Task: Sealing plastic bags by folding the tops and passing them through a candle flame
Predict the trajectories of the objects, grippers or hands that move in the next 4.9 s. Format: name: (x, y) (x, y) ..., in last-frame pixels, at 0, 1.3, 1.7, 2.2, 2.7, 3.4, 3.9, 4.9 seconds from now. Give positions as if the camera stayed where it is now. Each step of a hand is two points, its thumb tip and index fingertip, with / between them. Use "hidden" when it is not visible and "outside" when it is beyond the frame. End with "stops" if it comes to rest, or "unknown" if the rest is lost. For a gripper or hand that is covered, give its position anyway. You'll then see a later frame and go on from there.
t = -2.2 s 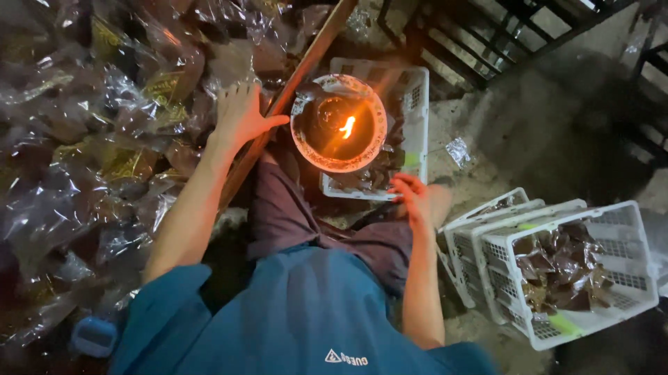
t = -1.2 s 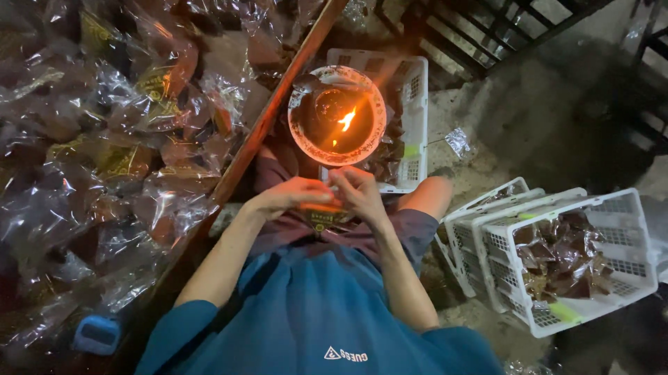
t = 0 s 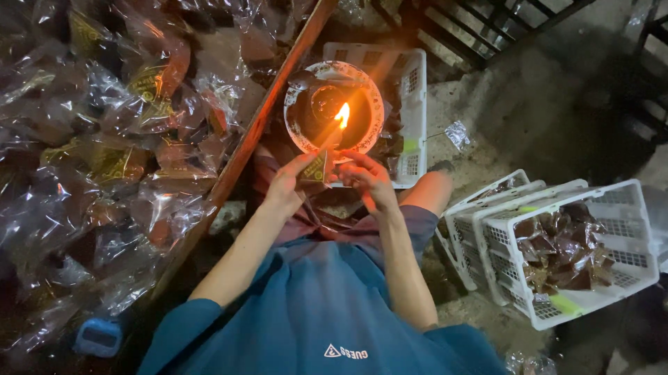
clear plastic bag of brown filling with yellow label: (322, 165) (412, 167) hidden hidden hidden hidden hidden hidden
clear plastic bag of brown filling with yellow label: (221, 104) (221, 104) (232, 100) (335, 193) (337, 184) (343, 195) (337, 210) (342, 159)
left hand: (313, 153)/(316, 157) (238, 106)/(214, 93) (221, 106)/(228, 107) (295, 154)/(309, 128) (331, 170)/(329, 182) (339, 200)/(342, 200) (334, 202)/(339, 199) (318, 168)/(345, 194)
right hand: (350, 169)/(346, 153) (420, 160)/(426, 160) (371, 177)/(372, 172) (341, 179)/(347, 167) (348, 170)/(356, 147) (367, 166)/(366, 154) (353, 201)/(360, 199) (344, 132)/(345, 141)

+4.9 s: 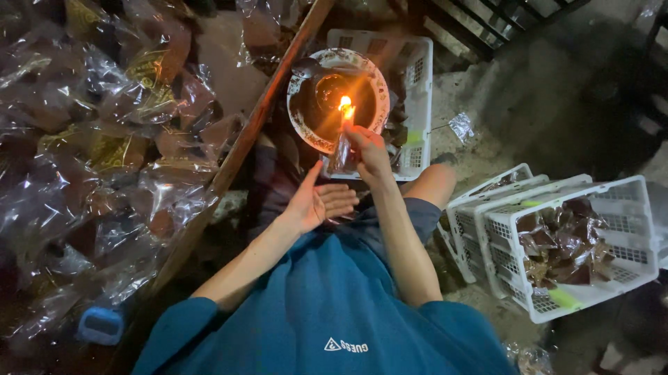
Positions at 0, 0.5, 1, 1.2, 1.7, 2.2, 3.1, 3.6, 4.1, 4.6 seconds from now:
clear plastic bag of brown filling with yellow label: (342, 151) (337, 161) (405, 163) hidden hidden hidden hidden hidden hidden hidden
clear plastic bag of brown filling with yellow label: (261, 33) (261, 33) (262, 35) (263, 36) (264, 37) (307, 157) (340, 172) (342, 196) (346, 184) (336, 170)
left hand: (318, 160)/(345, 186) (327, 152)/(332, 144) (267, 43)/(255, 26) (262, 40)/(224, 24) (268, 34)/(248, 16) (316, 168)/(309, 132) (340, 176)/(341, 164) (335, 194)/(344, 185) (338, 175)/(343, 164) (316, 159)/(334, 168)
right hand: (344, 123)/(346, 133) (343, 157)/(350, 143) (414, 159)/(412, 156) (402, 174)/(404, 162) (346, 180)/(341, 172) (330, 167)/(340, 133) (357, 160)/(381, 129) (366, 200)/(360, 195) (367, 163)/(372, 161) (342, 137)/(340, 144)

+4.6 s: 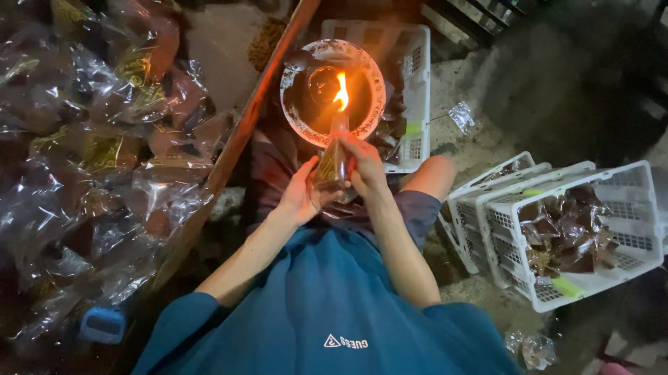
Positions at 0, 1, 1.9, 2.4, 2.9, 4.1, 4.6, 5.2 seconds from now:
clear plastic bag of brown filling with yellow label: (333, 165) (346, 178) hidden hidden hidden hidden hidden hidden
clear plastic bag of brown filling with yellow label: (185, 94) (185, 94) (193, 75) (295, 128) (306, 136) (349, 199) (342, 187) (342, 177)
left hand: (314, 154)/(332, 163) (344, 159)/(345, 151) (216, 90)/(195, 71) (311, 139)/(299, 127) (317, 149)/(315, 158) (337, 208)/(342, 202) (339, 191)/(341, 186) (336, 170)/(336, 159)
right hand: (339, 131)/(337, 138) (351, 159)/(350, 154) (356, 174)/(351, 167) (313, 174)/(321, 161) (348, 150)/(348, 142) (350, 182)/(337, 186) (365, 163)/(367, 132) (358, 165)/(355, 158)

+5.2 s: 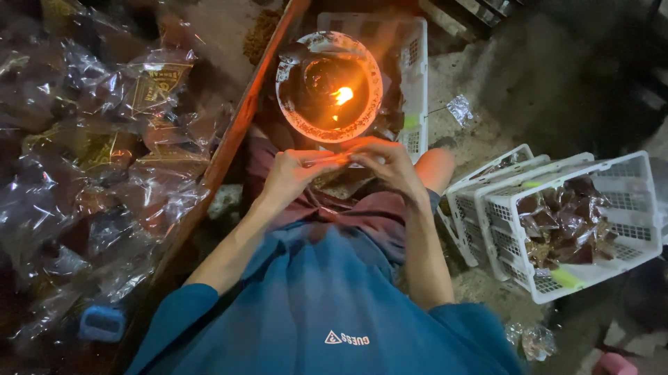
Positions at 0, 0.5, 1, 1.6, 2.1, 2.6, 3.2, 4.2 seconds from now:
clear plastic bag of brown filling with yellow label: (338, 172) (321, 159) (327, 148) (312, 143) (392, 156) hidden hidden hidden
clear plastic bag of brown filling with yellow label: (177, 34) (177, 34) (177, 34) (177, 34) (177, 34) (182, 20) (217, 22) (341, 179)
left hand: (332, 166)/(332, 155) (315, 142)/(321, 144) (300, 147)/(329, 165) (297, 143)/(303, 137) (257, 100)/(248, 101) (196, 27)/(181, 27) (232, 42)/outside (338, 168)/(344, 168)
right hand: (354, 160)/(351, 154) (341, 142)/(336, 131) (341, 114)/(341, 119) (326, 150)/(333, 131) (400, 149)/(396, 151) (378, 166)/(373, 160) (333, 181)/(327, 175) (354, 134)/(357, 143)

